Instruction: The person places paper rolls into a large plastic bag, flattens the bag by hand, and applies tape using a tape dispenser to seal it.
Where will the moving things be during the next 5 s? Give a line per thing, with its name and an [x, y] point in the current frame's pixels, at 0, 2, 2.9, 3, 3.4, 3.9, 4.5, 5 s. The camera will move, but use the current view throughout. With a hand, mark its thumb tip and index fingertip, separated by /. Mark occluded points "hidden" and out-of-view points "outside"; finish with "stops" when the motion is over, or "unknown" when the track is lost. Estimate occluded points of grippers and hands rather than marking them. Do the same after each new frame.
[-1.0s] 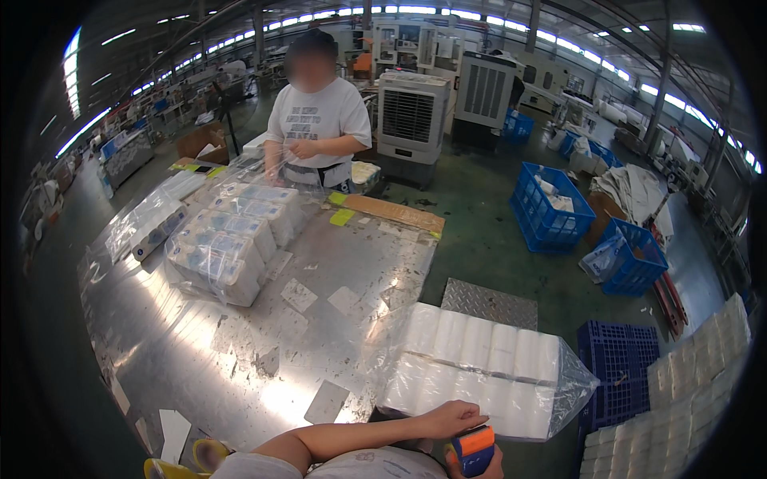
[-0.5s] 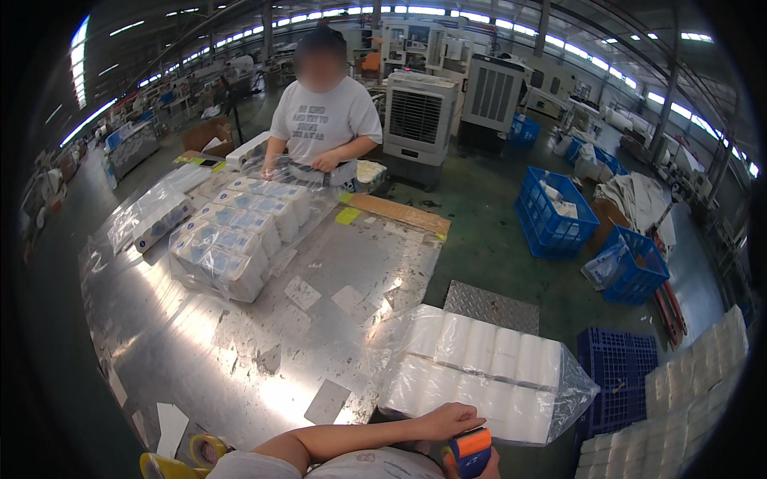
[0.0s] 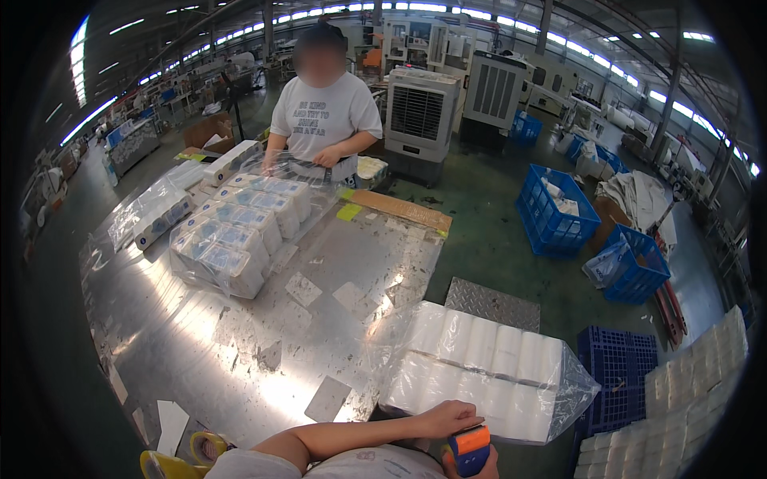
blue and orange tape dispenser: [470, 449] [475, 447] [508, 452] [508, 452] [507, 452] [507, 449] [508, 450] [514, 451]
left hand: [481, 420]/[464, 425] [489, 413]/[474, 415] [541, 310]/[530, 312] [524, 324]/[517, 325] [525, 334]/[517, 331] [492, 442]/[519, 408] [492, 438]/[517, 414] unknown
right hand: [448, 460]/[487, 442] [451, 471]/[499, 450] [484, 470]/[522, 458] [484, 470]/[521, 458] [483, 468]/[521, 454] [483, 464]/[523, 453] [481, 466]/[523, 455] [488, 464]/[528, 456]

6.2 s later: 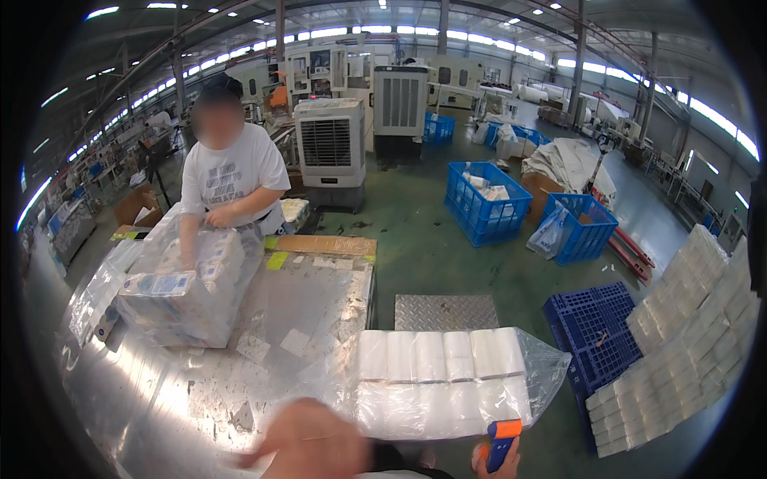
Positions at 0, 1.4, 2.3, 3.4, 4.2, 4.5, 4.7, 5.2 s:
blue and orange tape dispenser: [502, 441] hidden hidden [493, 454] [470, 466] [466, 462] [462, 462] [458, 455]
left hand: [345, 476]/[389, 475] [486, 432]/[507, 402] [494, 455]/[507, 445] [485, 455]/[481, 462] [490, 437]/[469, 450] [482, 432]/[460, 434] [476, 430]/[453, 430] [454, 386]/[431, 391]
right hand: [484, 462]/[521, 440] outside [508, 463]/[508, 458] outside/[505, 472] outside/[494, 462] outside/[485, 459] outside/[481, 459] outside/[473, 457]

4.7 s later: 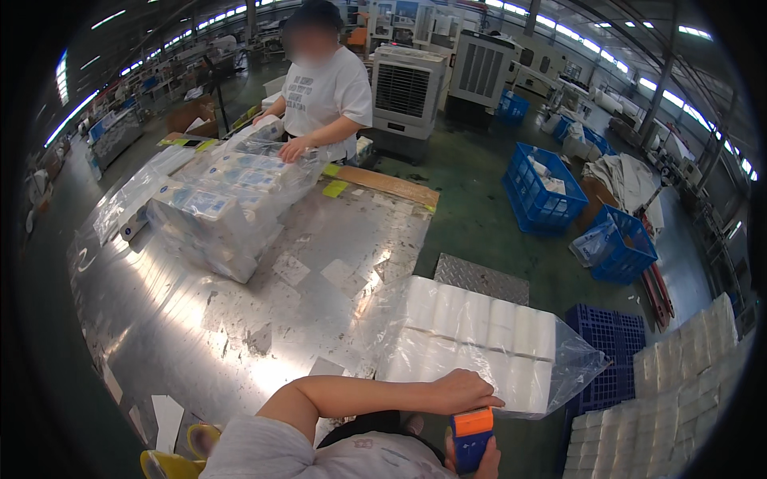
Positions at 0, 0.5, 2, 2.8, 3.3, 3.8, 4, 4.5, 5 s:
blue and orange tape dispenser: [471, 436] [470, 427] [461, 411] [479, 401] [469, 417] [465, 414] [472, 411] [475, 412] [480, 409]
left hand: [498, 405]/[473, 400] [490, 354]/[464, 354] [488, 286]/[475, 270] [508, 285]/[504, 254] [486, 326]/[479, 304] [486, 363]/[489, 331] [538, 283]/[529, 223] [498, 357]/[499, 327] [500, 360]/[500, 330]
right hand: [445, 463]/[491, 438] [443, 459]/[485, 434] [434, 440]/[470, 419] [450, 432]/[480, 416] [444, 435]/[477, 420] [439, 439]/[474, 422] [440, 436]/[477, 418] [460, 434]/[476, 423] [456, 452]/[488, 431]

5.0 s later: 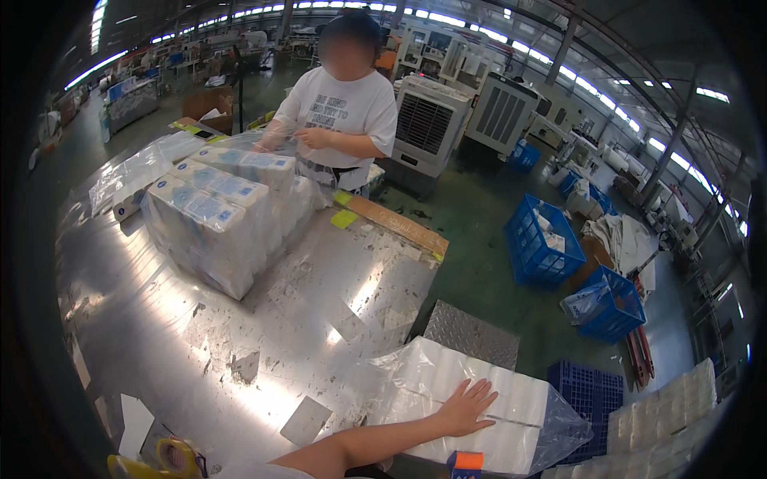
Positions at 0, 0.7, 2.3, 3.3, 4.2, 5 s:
blue and orange tape dispenser: [466, 465] hidden outside [546, 384] [524, 383] [529, 382]
large clear plastic bag of paper rolls: [467, 406] [467, 406] [467, 406] [452, 403] [445, 387] [445, 387]
left hand: [491, 420]/[495, 392] [467, 477]/[491, 461] outside [514, 430]/[519, 416] [625, 407]/[634, 378] outside/[563, 458]
right hand: outside outside outside [543, 396]/[536, 386] [524, 396]/[529, 383] [532, 383]/[555, 366]

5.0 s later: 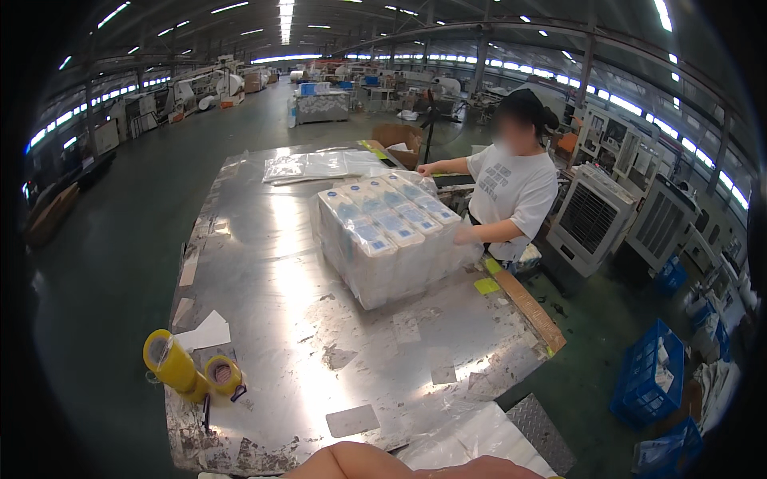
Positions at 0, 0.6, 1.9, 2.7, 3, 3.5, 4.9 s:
blue and orange tape dispenser: outside outside outside outside outside outside [497, 431]
large clear plastic bag of paper rolls: [473, 445] [473, 445] [483, 474] outside outside outside outside
left hand: outside [301, 420]/[431, 394] [449, 419]/[455, 412] [474, 475]/[480, 468] [487, 474]/[488, 471] [480, 467]/[480, 468] outside
right hand: outside outside outside outside outside outside [483, 450]/[521, 445]

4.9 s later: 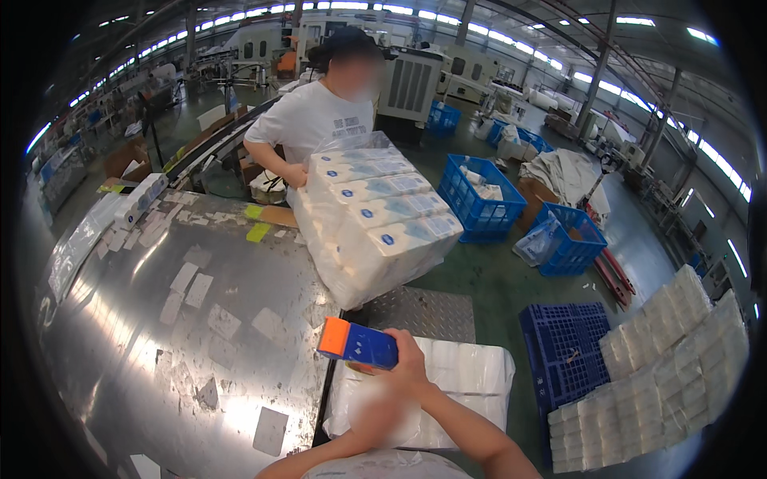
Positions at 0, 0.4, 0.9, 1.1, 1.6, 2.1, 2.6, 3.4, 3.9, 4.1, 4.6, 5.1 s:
blue and orange tape dispenser: [356, 342] [343, 354] [339, 359] [341, 358] [341, 360] [341, 364] [342, 365] [340, 367] [378, 359] [420, 366] [403, 381] [386, 395]
left hand: [408, 416]/[398, 402] [405, 416]/[398, 402] [389, 418]/[388, 401] [345, 389]/[348, 386] [308, 351]/[326, 360] [318, 348]/[330, 356] [319, 357]/[326, 359] [319, 359]/[324, 361] [285, 338]/[287, 350] [313, 350]/[313, 362] [318, 364]/[309, 365] [180, 356]/[184, 316]
right hand: [364, 366]/[389, 336] [367, 376]/[373, 345] [363, 380]/[366, 345] [363, 379]/[368, 344] [360, 382]/[365, 347] [360, 386]/[362, 351] [356, 386]/[358, 352] [352, 386]/[355, 353] [395, 382]/[396, 345] [435, 387]/[433, 353] [423, 409]/[423, 371] [392, 280]/[368, 254]

